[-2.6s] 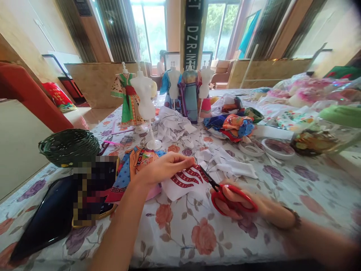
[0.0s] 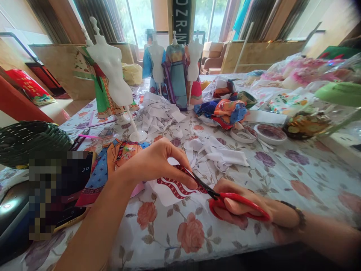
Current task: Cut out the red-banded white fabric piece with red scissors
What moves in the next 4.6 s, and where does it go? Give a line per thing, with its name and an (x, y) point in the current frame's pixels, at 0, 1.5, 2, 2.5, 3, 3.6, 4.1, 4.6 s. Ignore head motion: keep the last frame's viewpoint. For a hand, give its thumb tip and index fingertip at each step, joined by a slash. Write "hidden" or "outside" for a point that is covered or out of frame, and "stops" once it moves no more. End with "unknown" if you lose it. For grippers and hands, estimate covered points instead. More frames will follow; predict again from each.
left hand: (195, 191)/(192, 182) (198, 195)/(192, 188) (199, 192)/(193, 186) (196, 183)/(196, 177) (200, 189)/(200, 183) stops
right hand: (224, 200)/(242, 220) (224, 200)/(244, 222) (221, 201)/(249, 225) (222, 196)/(248, 224) (221, 199)/(242, 227) (225, 198)/(237, 217) (222, 201)/(239, 225) (221, 198)/(239, 220)

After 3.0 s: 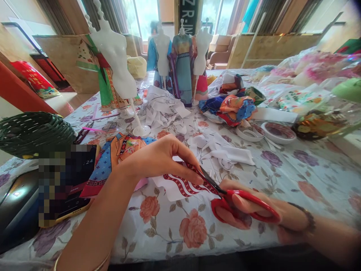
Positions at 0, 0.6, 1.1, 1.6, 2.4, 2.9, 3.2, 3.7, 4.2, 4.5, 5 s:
right hand: (228, 196)/(247, 225) (232, 195)/(242, 215) (229, 198)/(244, 223) (227, 196)/(243, 218) (228, 194)/(246, 218) (234, 203)/(248, 232) (233, 204)/(248, 235) (236, 204)/(248, 230) (234, 199)/(247, 225) (233, 201)/(238, 219) (230, 196)/(249, 218)

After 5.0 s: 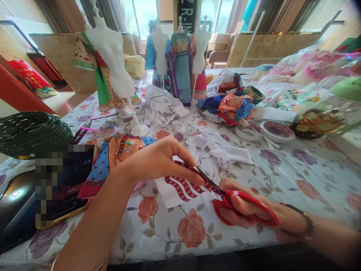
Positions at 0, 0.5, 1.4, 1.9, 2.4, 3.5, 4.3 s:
red-banded white fabric piece: (182, 187) (179, 177) (183, 179) (183, 179) (183, 180) stops
left hand: (202, 186)/(203, 184) (192, 162)/(194, 153) (204, 175)/(200, 166) (205, 174)/(198, 166) (204, 178)/(198, 168) (203, 178)/(204, 174) (202, 181)/(200, 176)
right hand: (228, 196)/(247, 218) (232, 197)/(244, 218) (227, 196)/(235, 217) (228, 193)/(236, 215) (227, 193)/(234, 216) (229, 196)/(238, 219) (231, 201)/(243, 223)

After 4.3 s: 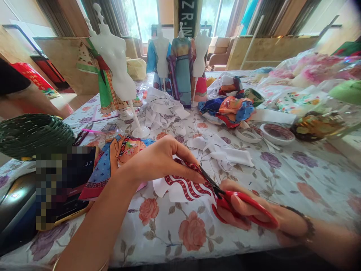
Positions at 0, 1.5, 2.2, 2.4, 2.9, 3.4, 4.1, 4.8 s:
left hand: (203, 183)/(201, 178) (201, 174)/(200, 169) (204, 181)/(197, 171) (203, 180)/(199, 171) (202, 181)/(198, 175) stops
right hand: (232, 203)/(244, 226) (230, 196)/(236, 221) (230, 199)/(242, 220) (228, 198)/(240, 224) (229, 199)/(240, 221) (231, 199)/(241, 221) (223, 208)/(236, 214) (227, 205)/(237, 219)

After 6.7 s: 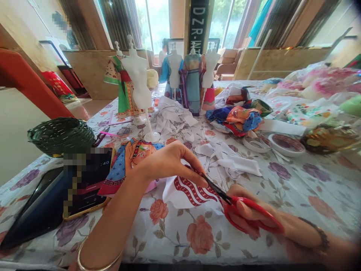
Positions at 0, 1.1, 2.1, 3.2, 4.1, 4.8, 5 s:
red-handled scissors: (234, 203) (248, 168) (257, 166) (262, 164) (256, 187) (254, 190) (254, 191)
red-banded white fabric piece: (191, 191) (200, 190) (205, 185) (210, 187) (207, 186) (208, 189) (208, 189)
left hand: (210, 189)/(205, 183) (230, 193)/(232, 179) (205, 169)/(205, 161) (215, 172)/(219, 172) (210, 171)/(224, 168) (212, 174)/(228, 171) (213, 177)/(228, 172)
right hand: (237, 202)/(237, 221) (222, 182)/(225, 180) (223, 176)/(242, 182) (227, 172)/(249, 178) (246, 198)/(268, 190) (242, 200)/(267, 195) (241, 205)/(265, 198)

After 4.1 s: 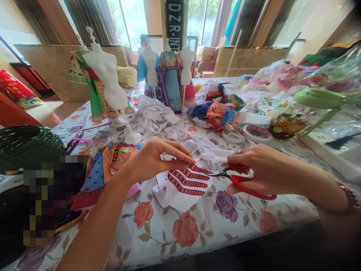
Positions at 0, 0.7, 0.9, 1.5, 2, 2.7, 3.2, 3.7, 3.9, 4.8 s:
red-handled scissors: (233, 176) (230, 179) (230, 181) (228, 182) (227, 185) (225, 186) (222, 184) (219, 186) stops
red-banded white fabric piece: (186, 183) (188, 186) (188, 185) (186, 186) (185, 187) (183, 186) (182, 186) (181, 188) (181, 188) (182, 192)
left hand: (189, 167)/(200, 163) (191, 171)/(205, 166) (192, 173)/(204, 166) (199, 175)/(201, 166) (201, 185)/(194, 173) (201, 181)/(198, 174) (197, 179)/(196, 174) (194, 180)/(194, 175) (194, 179)/(194, 176) (195, 187)/(196, 180)
right hand: (225, 188)/(243, 178) (221, 190)/(241, 182) (219, 196)/(240, 185) (217, 191)/(232, 191) (217, 193)/(236, 201) (221, 189)/(244, 200) (221, 187)/(243, 201) (214, 186)/(241, 205) (211, 188)/(242, 207) (212, 186)/(244, 205)

